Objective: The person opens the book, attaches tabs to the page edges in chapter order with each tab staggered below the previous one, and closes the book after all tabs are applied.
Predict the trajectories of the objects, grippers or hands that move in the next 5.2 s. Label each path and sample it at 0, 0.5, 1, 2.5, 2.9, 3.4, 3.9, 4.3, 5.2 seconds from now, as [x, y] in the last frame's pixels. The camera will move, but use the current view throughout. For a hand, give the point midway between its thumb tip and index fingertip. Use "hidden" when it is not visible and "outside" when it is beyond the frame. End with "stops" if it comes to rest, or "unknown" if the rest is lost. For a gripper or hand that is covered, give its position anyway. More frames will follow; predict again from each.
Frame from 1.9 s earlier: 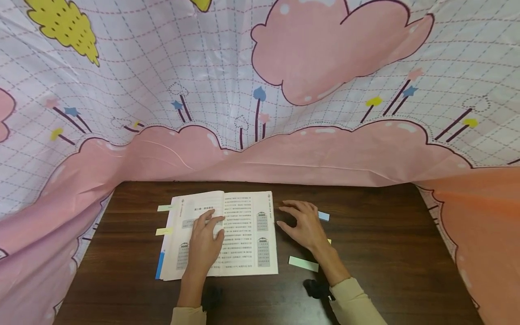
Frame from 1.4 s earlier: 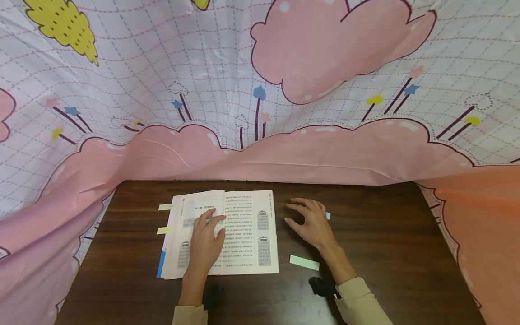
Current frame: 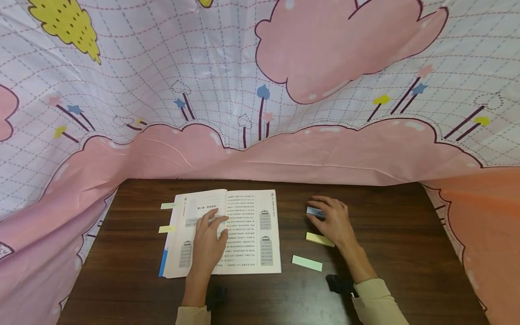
blue sticky tab pad: [318, 212] [319, 212] [318, 212] [312, 211] [309, 211] [304, 212] [294, 213] [289, 214] [279, 219]
left hand: [231, 223] [232, 223] [231, 223] [243, 217] [249, 217] [252, 217] [255, 216] [257, 216] [260, 217]
right hand: [310, 208] [314, 209] [315, 210] [310, 207] [307, 206] [301, 207] [292, 208] [286, 209] [277, 214]

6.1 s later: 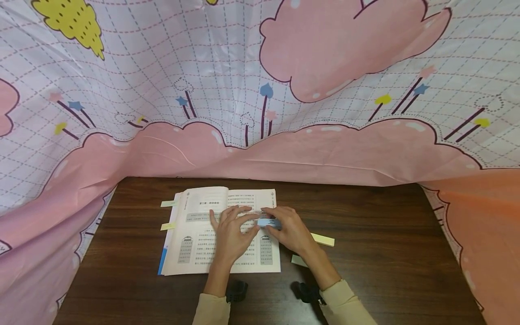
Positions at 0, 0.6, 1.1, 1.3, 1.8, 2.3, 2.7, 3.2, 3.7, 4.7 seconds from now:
blue sticky tab pad: [271, 222] [271, 224] [269, 225] [269, 225] [269, 225] [268, 225] [268, 224] [274, 223] [282, 224] [298, 217]
right hand: [267, 217] [268, 217] [266, 217] [266, 217] [265, 217] [265, 218] [265, 219] [270, 216] [276, 215] [297, 209]

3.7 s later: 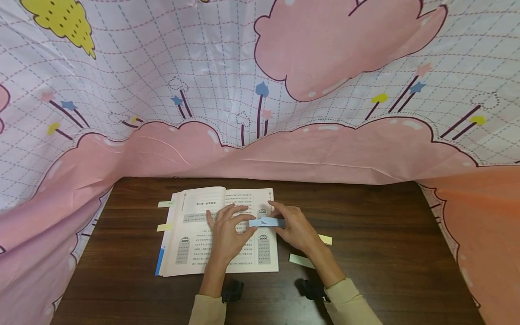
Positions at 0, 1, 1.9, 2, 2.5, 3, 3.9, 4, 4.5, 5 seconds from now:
blue sticky tab pad: [279, 223] [296, 216] [304, 215] [305, 214] [308, 215] stops
blue labeled sticky tab: [263, 222] [263, 226] [263, 229] [263, 229] [264, 234] [268, 242] stops
left hand: [259, 222] [260, 226] [260, 228] [260, 228] [261, 233] [264, 237] stops
right hand: [274, 215] [295, 208] [304, 208] [305, 208] [307, 208] [309, 208] [310, 209] [310, 209] [300, 215] [294, 222]

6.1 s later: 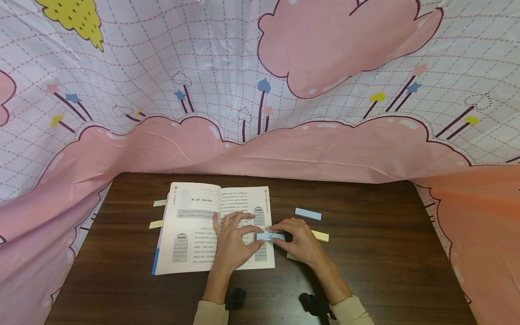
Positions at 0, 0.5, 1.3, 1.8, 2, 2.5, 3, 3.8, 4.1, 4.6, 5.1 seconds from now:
blue labeled sticky tab: [271, 237] [272, 239] [275, 242] [279, 245] [280, 247] [279, 250] stops
left hand: [267, 234] [269, 238] [263, 240] [265, 250] [267, 251] [266, 251] [267, 248] stops
right hand: [274, 234] [274, 238] [277, 241] [281, 245] [281, 246] [281, 249] [280, 251] [280, 252] [276, 250] stops

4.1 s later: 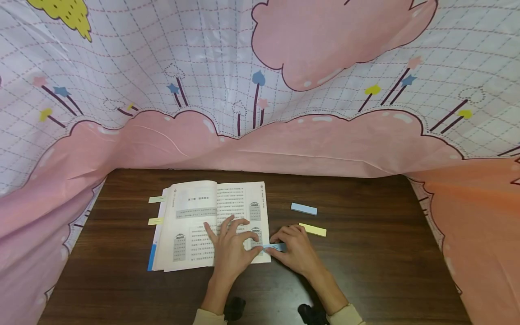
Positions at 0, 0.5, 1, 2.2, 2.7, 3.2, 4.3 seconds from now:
left hand: [264, 243] [263, 241] [262, 241] [261, 242] [260, 241] [258, 237] [229, 227]
right hand: [272, 245] [271, 244] [270, 244] [269, 245] [269, 243] [269, 241] [273, 225]

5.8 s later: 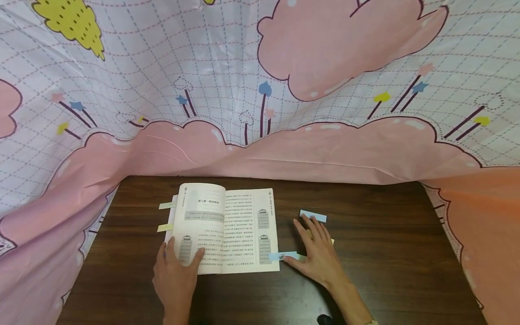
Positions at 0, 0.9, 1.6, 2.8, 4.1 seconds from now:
left hand: [193, 243] [188, 240] [188, 243] [180, 240] [187, 235]

